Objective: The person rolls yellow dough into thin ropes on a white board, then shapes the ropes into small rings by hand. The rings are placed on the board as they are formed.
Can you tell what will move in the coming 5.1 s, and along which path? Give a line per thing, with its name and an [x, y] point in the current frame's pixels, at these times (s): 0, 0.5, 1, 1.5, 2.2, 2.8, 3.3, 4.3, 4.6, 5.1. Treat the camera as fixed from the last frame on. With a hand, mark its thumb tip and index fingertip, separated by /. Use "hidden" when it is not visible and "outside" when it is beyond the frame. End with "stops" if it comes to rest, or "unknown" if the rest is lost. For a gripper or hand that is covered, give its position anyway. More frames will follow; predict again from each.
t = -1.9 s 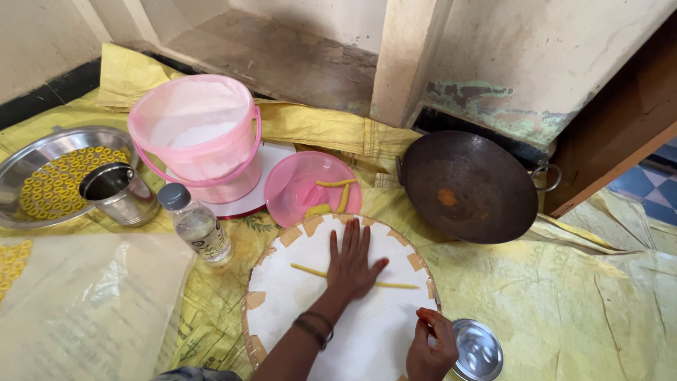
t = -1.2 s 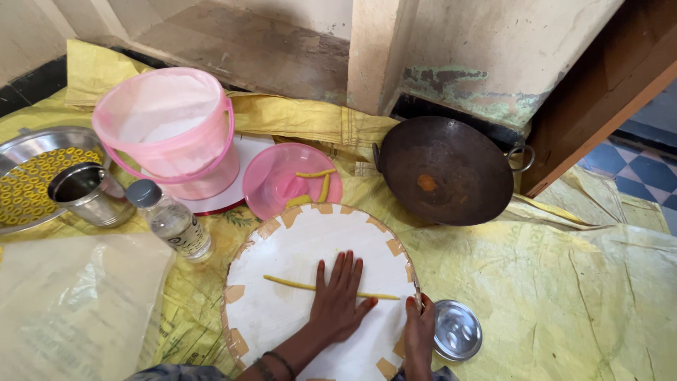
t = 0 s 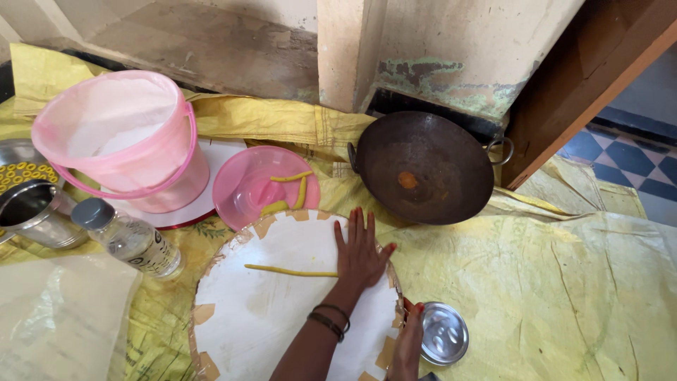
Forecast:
yellow dough rope: [315, 274] [312, 302] [314, 265] [313, 304] [313, 284] [316, 279] [321, 296] [320, 293] [316, 288] [315, 274]
left hand: [398, 239]/[370, 204] [402, 327]/[390, 279] [406, 237]/[382, 198] [394, 325]/[385, 279] [397, 284]/[386, 242] [403, 265]/[383, 226] [410, 316]/[401, 268] [378, 308]/[371, 256] [348, 282]/[329, 237] [351, 263]/[337, 219]
right hand: [422, 304]/[402, 299] [424, 302]/[398, 296] [425, 301]/[396, 292] [429, 300]/[400, 291] [425, 298]/[398, 289] [423, 300]/[399, 291] [428, 297]/[400, 289] [423, 294]/[401, 287] [421, 289]/[399, 282] [420, 285]/[398, 277]

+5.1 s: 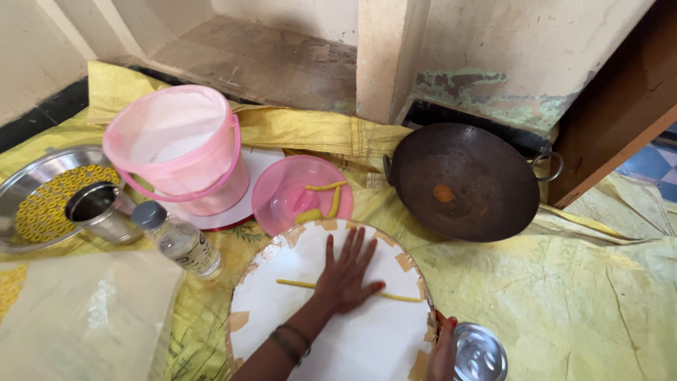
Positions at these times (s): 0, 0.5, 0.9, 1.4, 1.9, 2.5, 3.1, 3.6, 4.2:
yellow dough rope: [348, 290] [345, 299] [345, 287] [343, 293] [340, 299] [342, 273] [338, 308] [345, 281] [349, 284]
left hand: [385, 282]/[372, 235] [347, 273]/[325, 231] [354, 262]/[337, 216] [329, 267]/[311, 225] [327, 279]/[313, 238] [392, 238]/[368, 202] [419, 329]/[400, 279] [433, 271]/[420, 230] [437, 281]/[428, 239]
right hand: [459, 309]/[434, 299] [457, 314]/[433, 305] [467, 305]/[432, 292] [456, 314]/[428, 302] [454, 314]/[428, 302] [455, 321]/[430, 310] [454, 321]/[429, 307] [455, 321]/[430, 311] [456, 322]/[433, 314]

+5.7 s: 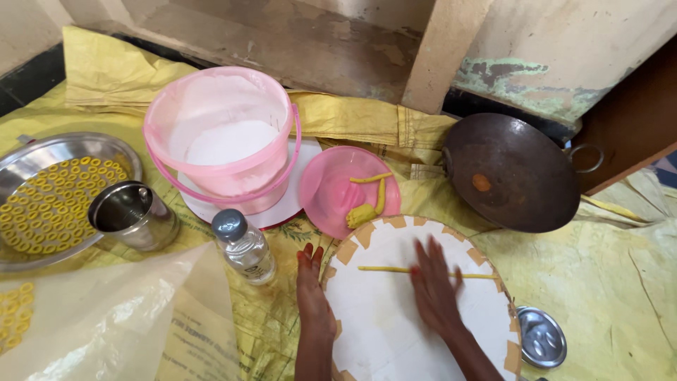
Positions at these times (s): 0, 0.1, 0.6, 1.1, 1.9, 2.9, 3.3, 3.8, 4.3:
yellow dough rope: [428, 272] [429, 273] [436, 304] [432, 269] [427, 272] [423, 274] [428, 314] [426, 277] [427, 300]
left hand: [299, 260]/[310, 246] [305, 260]/[312, 248] [327, 250]/[322, 244] [329, 244]/[324, 237] [321, 240]/[324, 237] [317, 239]/[323, 238] [321, 239]/[328, 237] stops
right hand: [414, 270]/[419, 242] [392, 238]/[400, 210] [376, 306]/[371, 271] [367, 224]/[372, 198] [360, 235]/[362, 208] [349, 242]/[355, 214] [351, 321]/[355, 284] [352, 245]/[356, 218] [351, 294]/[356, 261]

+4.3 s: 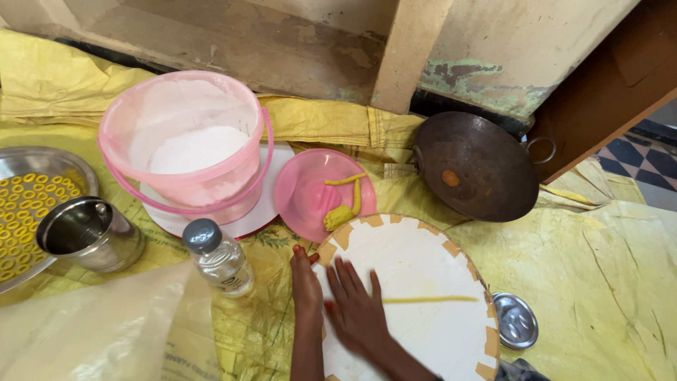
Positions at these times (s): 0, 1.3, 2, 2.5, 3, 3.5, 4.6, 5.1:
yellow dough rope: [404, 301] [397, 271] [403, 296] [398, 277] [404, 297] [393, 275] [395, 279] [398, 283]
right hand: [329, 302]/[332, 268] [345, 234]/[350, 208] [345, 297]/[349, 261] [332, 259]/[335, 227] [337, 304]/[336, 268] [386, 240]/[389, 213] [350, 263]/[352, 232] [354, 273]/[355, 242]

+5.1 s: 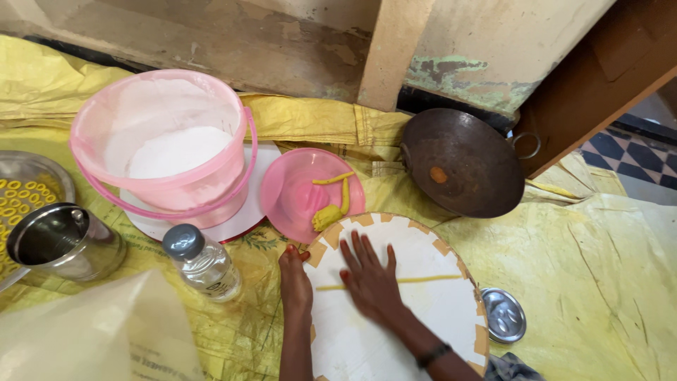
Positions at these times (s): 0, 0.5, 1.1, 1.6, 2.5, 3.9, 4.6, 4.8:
yellow dough rope: [389, 282] [387, 278] [390, 278] [394, 298] [390, 293] [387, 292] [391, 314] [390, 306]
left hand: [289, 246]/[297, 248] [289, 247]/[297, 249] [289, 246]/[298, 246] [286, 245]/[298, 246] [282, 248]/[293, 247] [274, 250]/[284, 249] [281, 246]/[293, 244] [282, 248]/[293, 246]
right hand: [345, 272]/[345, 241] [321, 262]/[323, 230] [320, 255]/[332, 223] [323, 306]/[327, 268] [313, 293]/[315, 257] [344, 282]/[346, 250] [391, 305]/[391, 272] [390, 293]/[391, 261]

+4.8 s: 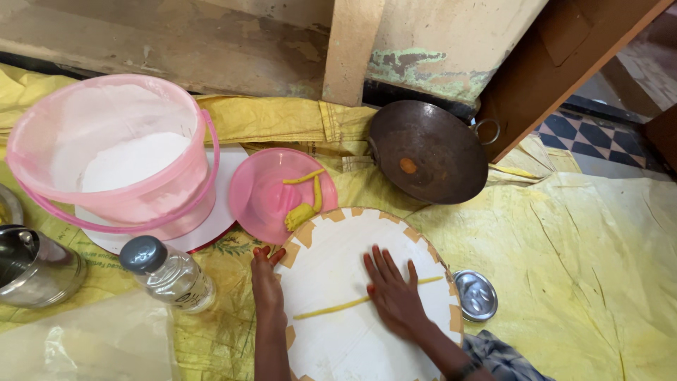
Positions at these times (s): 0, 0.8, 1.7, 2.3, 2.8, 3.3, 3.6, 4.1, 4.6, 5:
yellow dough rope: [369, 298] [367, 280] [373, 294] [367, 271] [364, 268] [372, 300] [369, 277] [372, 289] [358, 259] [376, 292]
right hand: [368, 285]/[367, 254] [301, 293]/[302, 255] [304, 318]/[300, 281] [287, 271]/[290, 239] [287, 258]/[290, 226] [298, 334]/[301, 292] [293, 281]/[294, 250] [341, 290]/[338, 257] [322, 233]/[324, 207] [343, 291]/[346, 259]

